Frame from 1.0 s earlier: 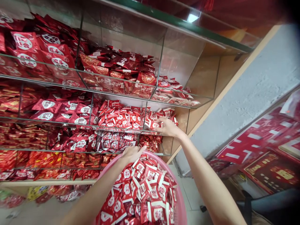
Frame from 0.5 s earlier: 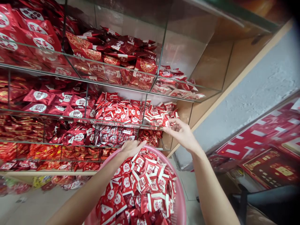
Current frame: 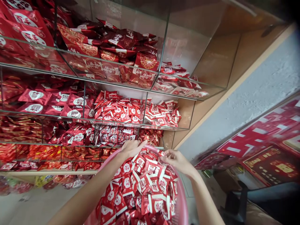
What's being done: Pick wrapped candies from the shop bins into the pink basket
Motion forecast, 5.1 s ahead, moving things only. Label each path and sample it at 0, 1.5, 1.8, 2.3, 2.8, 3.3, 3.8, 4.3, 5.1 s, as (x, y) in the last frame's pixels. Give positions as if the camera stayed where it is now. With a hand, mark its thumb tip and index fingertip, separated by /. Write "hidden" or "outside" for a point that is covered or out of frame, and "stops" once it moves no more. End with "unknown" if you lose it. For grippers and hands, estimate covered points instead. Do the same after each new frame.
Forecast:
pink plastic basket: (138, 189) (138, 193) (139, 189) (141, 183) stops
red and white wrapped candy: hidden hidden hidden hidden (160, 117) (164, 109) (147, 147) (143, 150) hidden
right hand: (162, 157)/(163, 158) (166, 153)/(165, 154) (170, 134)/(169, 132) (158, 119)/(163, 116) (158, 119)/(163, 114) (162, 113)/(167, 111) (149, 154)/(150, 149) (144, 155)/(146, 154) (142, 160)/(145, 153)

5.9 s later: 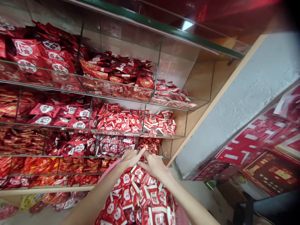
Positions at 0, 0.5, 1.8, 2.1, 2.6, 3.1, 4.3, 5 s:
pink plastic basket: (140, 194) (139, 191) (140, 194) (139, 197) (138, 199) (138, 197) (139, 195) (132, 202)
red and white wrapped candy: hidden hidden (154, 125) (161, 125) (162, 170) (157, 168) hidden hidden
right hand: (139, 162)/(144, 156) (142, 166)/(145, 162) (151, 131)/(156, 131) (159, 131)/(163, 130) (162, 172)/(164, 165) (157, 169)/(157, 170) (156, 155)/(152, 159) (153, 161)/(149, 161)

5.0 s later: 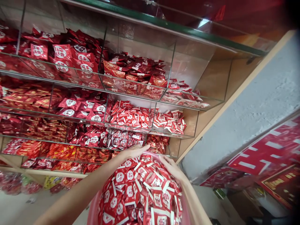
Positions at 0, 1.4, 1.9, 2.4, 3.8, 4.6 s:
pink plastic basket: (140, 191) (91, 186) (76, 188) (84, 184) (78, 190) (84, 184)
red candy with round white label: hidden hidden hidden hidden (125, 120) (93, 156)
left hand: (149, 146)/(145, 157) (91, 150)/(100, 148) (86, 147)/(95, 147) (95, 145)/(94, 153) (94, 145)/(92, 155) (96, 146)/(92, 156)
right hand: (161, 156)/(156, 156) (137, 175)/(138, 174) unknown

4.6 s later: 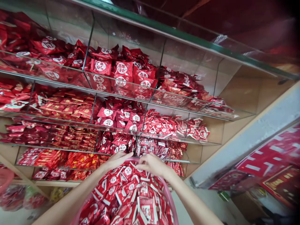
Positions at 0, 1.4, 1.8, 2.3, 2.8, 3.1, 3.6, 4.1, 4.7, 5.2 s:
pink plastic basket: (128, 195) (127, 194) (127, 197) (126, 196) (127, 192) (126, 193) (126, 198) (124, 201) (123, 203) (124, 199)
red candy with round white label: hidden (161, 124) (133, 165) (137, 164) hidden hidden hidden hidden hidden hidden
red candy with round white label: hidden hidden hidden hidden hidden hidden (158, 124) (135, 164) (131, 183) (132, 184)
right hand: (135, 167)/(140, 169) (162, 124)/(162, 125) (137, 163)/(140, 163) (139, 161)/(140, 162) (150, 122)/(152, 126) (149, 123)/(150, 128) (159, 121)/(158, 125) (142, 157)/(142, 161) (135, 177)/(136, 178) (143, 152)/(143, 155)

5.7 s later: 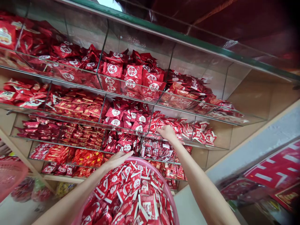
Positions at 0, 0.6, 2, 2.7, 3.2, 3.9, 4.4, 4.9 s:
pink plastic basket: (128, 195) (129, 197) (128, 201) stops
red candy with round white label: hidden (159, 128) (148, 172) (145, 169) hidden hidden hidden hidden
red candy with round white label: hidden hidden hidden hidden hidden hidden (161, 128) (149, 157)
right hand: (156, 128)/(160, 135) (160, 128)/(160, 132) (150, 165)/(151, 166) (146, 164)/(146, 167) (139, 170)/(140, 169) (152, 123)/(154, 129) (160, 123)/(160, 128) (158, 161)/(158, 167)

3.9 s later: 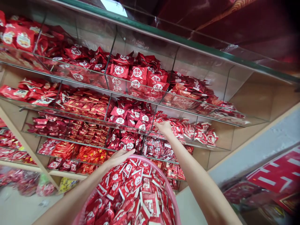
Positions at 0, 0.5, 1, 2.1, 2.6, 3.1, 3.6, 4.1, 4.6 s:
pink plastic basket: (130, 194) (129, 195) (131, 195) (130, 193) (130, 194) (130, 193) (130, 189) stops
red candy with round white label: hidden (164, 127) (152, 154) (142, 163) (141, 166) (138, 167) hidden hidden hidden
right hand: (154, 122)/(157, 128) (163, 122)/(162, 127) (161, 158)/(160, 163) (149, 163)/(150, 168) (147, 164)/(150, 168) (144, 161)/(145, 166) (143, 158)/(142, 158) (155, 121)/(158, 128) (168, 127)/(170, 135)

